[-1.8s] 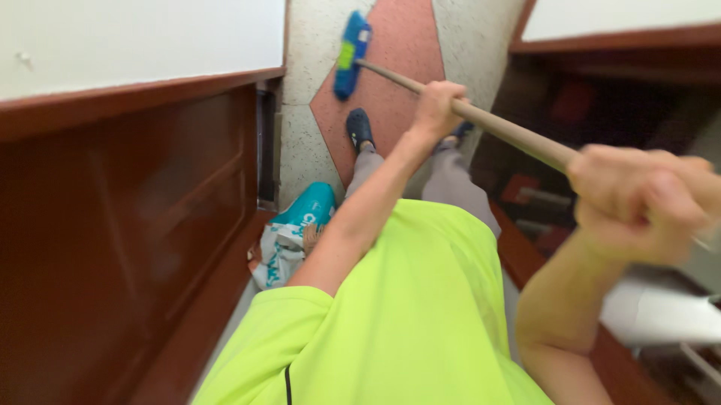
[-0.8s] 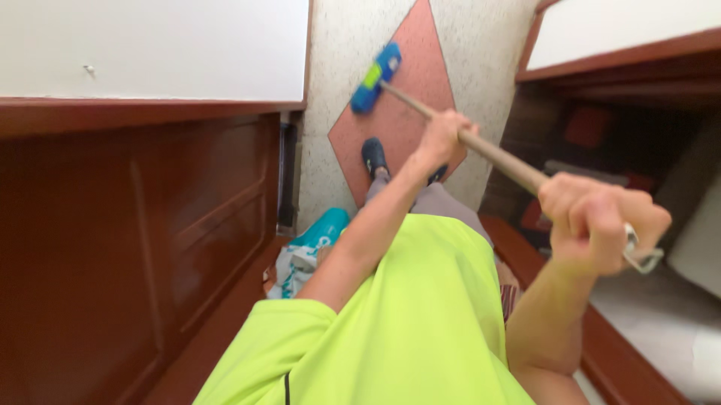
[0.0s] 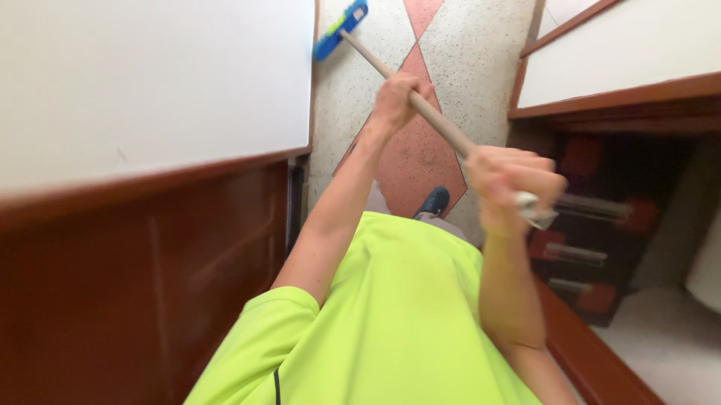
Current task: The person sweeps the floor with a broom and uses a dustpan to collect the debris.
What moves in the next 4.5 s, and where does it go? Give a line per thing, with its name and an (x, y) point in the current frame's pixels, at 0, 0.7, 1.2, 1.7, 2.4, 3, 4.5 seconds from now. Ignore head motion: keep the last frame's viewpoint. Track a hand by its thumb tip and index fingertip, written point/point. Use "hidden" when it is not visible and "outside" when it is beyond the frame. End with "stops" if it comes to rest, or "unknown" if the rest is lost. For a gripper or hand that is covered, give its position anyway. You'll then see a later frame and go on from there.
blue broom with wooden handle: (426, 110) (439, 139) (489, 102) (482, 193) (501, 206) (511, 228) (453, 176)
left hand: (428, 97)/(417, 104) (448, 158)/(446, 159) (493, 98)/(485, 105) (478, 195)/(479, 194) (485, 204)/(489, 205) (494, 223)/(496, 219) (446, 158)/(440, 160)
right hand: (493, 174)/(497, 203) (488, 204)/(497, 220) (504, 185)/(503, 204) (556, 279)/(574, 289) (572, 296)/(584, 302) (534, 309)/(538, 321) (528, 275)/(527, 281)

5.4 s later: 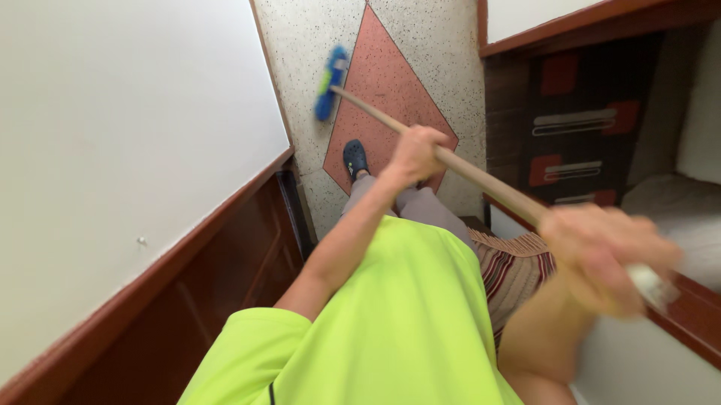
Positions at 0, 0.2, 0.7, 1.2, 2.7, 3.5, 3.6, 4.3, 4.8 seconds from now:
blue broom with wooden handle: (453, 161) (423, 142) (554, 161) (462, 140) (521, 158) (572, 166) (578, 155) (619, 176) (623, 209)
left hand: (445, 155)/(444, 151) (415, 127)/(414, 130) (517, 143)/(515, 145) (428, 120)/(425, 126) (482, 138)/(483, 138) (551, 146)/(549, 150) (565, 132)/(556, 139) (593, 171)/(589, 164) (570, 191)/(573, 189)
right hand: (592, 256)/(593, 263) (548, 187)/(555, 202) outside (590, 168)/(582, 183) outside outside outside outside outside

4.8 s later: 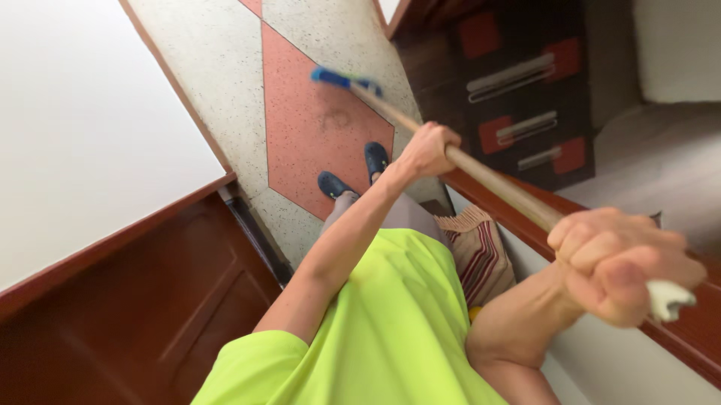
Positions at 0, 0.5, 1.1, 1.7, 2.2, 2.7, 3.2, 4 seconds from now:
blue broom with wooden handle: (465, 162) (488, 145) (487, 151) (428, 203) (436, 214) (454, 246) (435, 249) (258, 44)
left hand: (451, 155)/(455, 151) (464, 142)/(469, 140) (465, 151)/(470, 147) (424, 189)/(428, 181) (436, 187)/(435, 182) (452, 230)/(453, 225) (430, 235)/(440, 227) (220, 89)/(217, 79)
right hand: (592, 243)/(609, 273) (634, 196)/(639, 209) (624, 226)/(625, 246) (490, 288)/(505, 293) (462, 317)/(463, 322) (523, 393)/(508, 402) (525, 375)/(511, 387) (341, 51)/(356, 68)

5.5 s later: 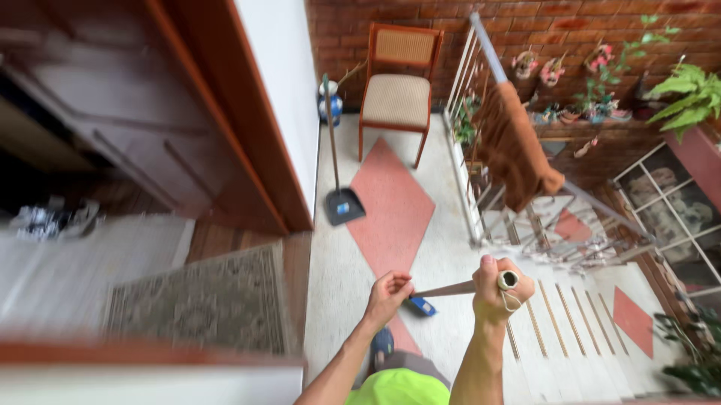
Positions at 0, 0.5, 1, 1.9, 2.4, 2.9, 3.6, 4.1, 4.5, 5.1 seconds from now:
blue broom with wooden handle: (456, 289) (424, 164) (419, 176) (439, 302) outside outside outside hidden hidden hidden
black long-handled dustpan: (342, 204) (342, 204) (342, 204) (378, 202) (442, 318) outside outside outside outside outside
left hand: (410, 288)/(409, 281) (342, 164)/(340, 162) (335, 115)/(314, 105) (393, 162)/(396, 158) (468, 286)/(470, 281) outside outside outside outside outside
right hand: (487, 262)/(487, 286) (454, 145)/(454, 161) (436, 173)/(433, 183) (459, 336)/(441, 335) outside outside unknown

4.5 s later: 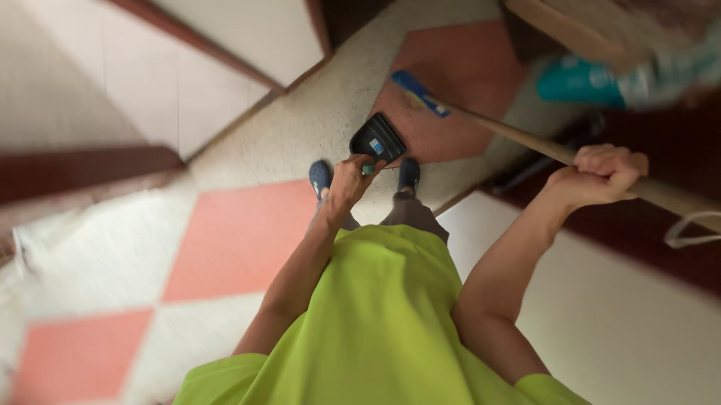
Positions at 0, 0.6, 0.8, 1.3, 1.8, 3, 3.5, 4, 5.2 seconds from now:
blue broom with wooden handle: (546, 147) (537, 78) (545, 105) (545, 107) (511, 89) (547, 176) (519, 94) (541, 112) (493, 180)
black long-handled dustpan: (377, 142) (388, 137) (388, 139) (387, 141) (378, 146) (372, 152) (371, 153) (374, 151) (357, 157)
left hand: (381, 163)/(371, 161) (413, 161)/(405, 164) (411, 162)/(404, 165) (403, 171)/(396, 172) (392, 169)/(387, 173) (382, 181)/(379, 179) (367, 194)/(364, 192) (363, 196)/(359, 194) (342, 193)/(339, 192)
right hand: (626, 156)/(611, 172) (590, 70)/(586, 88) (604, 90)/(601, 108) (665, 91)/(646, 117) (568, 72)/(566, 89) (648, 183)/(631, 199) (578, 89)/(573, 102) (654, 91)/(637, 113) (626, 273)/(590, 268)

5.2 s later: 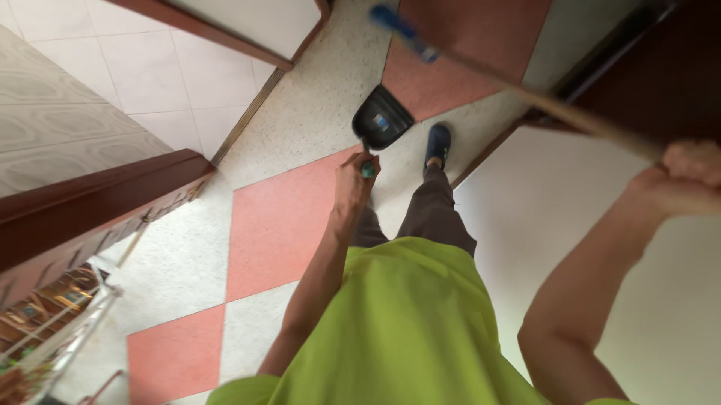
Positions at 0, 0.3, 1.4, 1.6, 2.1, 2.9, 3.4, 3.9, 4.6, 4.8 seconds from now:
blue broom with wooden handle: (552, 106) (550, 171) (588, 33) (601, 48) (518, 8) (183, 246) (40, 370) (66, 392) (112, 402) outside
black long-handled dustpan: (381, 120) (381, 129) (385, 107) (385, 114) (348, 140) (237, 311) (191, 372) (189, 358) (192, 348) (192, 348)
left hand: (376, 161)/(372, 161) (373, 164)/(370, 161) (359, 178)/(353, 177) (352, 181)/(348, 179) (321, 238)/(316, 237) (218, 381)/(217, 381) outside outside outside (170, 385)/(170, 382)
right hand: outside/(703, 185) (627, 195)/(615, 217) (662, 17)/(660, 40) (703, 11)/(694, 40) outside (157, 219)/(178, 213) outside/(15, 355) (40, 393)/(59, 387) outside outside

